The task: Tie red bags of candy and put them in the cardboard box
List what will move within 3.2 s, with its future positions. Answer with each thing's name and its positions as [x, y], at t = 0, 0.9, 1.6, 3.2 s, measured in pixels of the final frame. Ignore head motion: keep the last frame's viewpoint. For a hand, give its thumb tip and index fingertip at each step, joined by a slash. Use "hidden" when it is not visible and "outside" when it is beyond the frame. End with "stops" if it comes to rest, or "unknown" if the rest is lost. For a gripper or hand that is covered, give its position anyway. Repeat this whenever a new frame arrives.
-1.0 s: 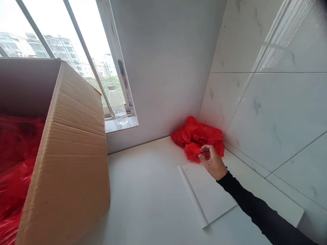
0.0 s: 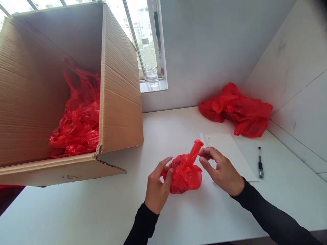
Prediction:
red plastic candy bag: [184, 174] [184, 182] [188, 179] [170, 189]
left hand: [173, 169]/[174, 159] [162, 177]/[160, 163] [177, 181]/[172, 162] [148, 181]/[149, 184]
right hand: [201, 159]/[198, 158] [207, 168]/[203, 154] [203, 169]/[204, 171] [187, 173]/[182, 176]

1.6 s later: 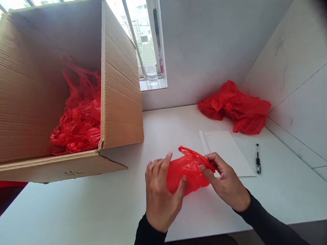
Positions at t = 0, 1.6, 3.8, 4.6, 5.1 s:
red plastic candy bag: [187, 174] [170, 184] [184, 187] [162, 198] [175, 191]
left hand: [177, 176]/[172, 158] [149, 176]/[149, 180] [146, 156]/[159, 171] [167, 162]/[178, 168] [162, 171]/[175, 165]
right hand: [202, 164]/[203, 166] [186, 169]/[182, 172] [225, 157]/[221, 147] [183, 174]/[181, 171] [170, 160]/[161, 160]

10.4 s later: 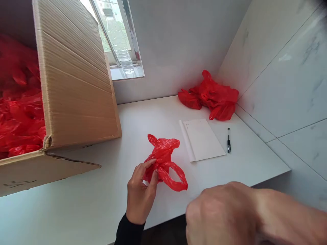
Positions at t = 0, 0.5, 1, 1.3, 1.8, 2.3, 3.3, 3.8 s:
red plastic candy bag: [162, 159] [163, 157] [161, 154] [157, 165] [158, 169] [154, 171] [151, 175] [150, 182]
left hand: [158, 171]/[157, 160] [158, 168]/[156, 159] [156, 169]/[157, 160] [148, 172]/[150, 165] [139, 170]/[140, 167] [129, 175]/[130, 170] [133, 183]/[123, 186] [126, 185]/[124, 187]

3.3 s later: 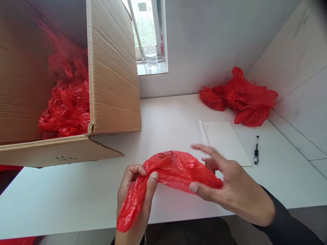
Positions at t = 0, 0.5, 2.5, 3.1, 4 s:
red plastic candy bag: [173, 171] [172, 178] [172, 184] [169, 181] [187, 176]
left hand: [155, 175]/[146, 176] [149, 176]/[147, 177] [157, 175]/[154, 184] [136, 174]/[143, 161] [160, 150]/[168, 163]

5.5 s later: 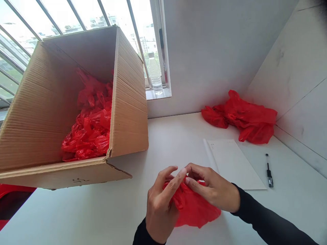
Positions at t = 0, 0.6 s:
left hand: [177, 187]/[186, 173] [174, 215]/[174, 187]
right hand: [186, 178]/[182, 182] [218, 180]/[213, 179]

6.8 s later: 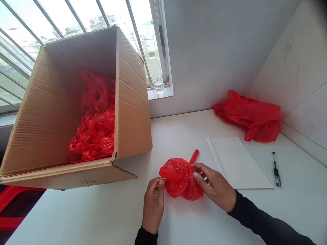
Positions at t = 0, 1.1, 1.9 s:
red plastic candy bag: [182, 179] [193, 187] [204, 191]
left hand: [162, 180]/[166, 179] [164, 181]/[166, 178] [189, 191]/[181, 170]
right hand: [196, 173]/[191, 168] [218, 171]/[218, 171] [216, 177]/[210, 163]

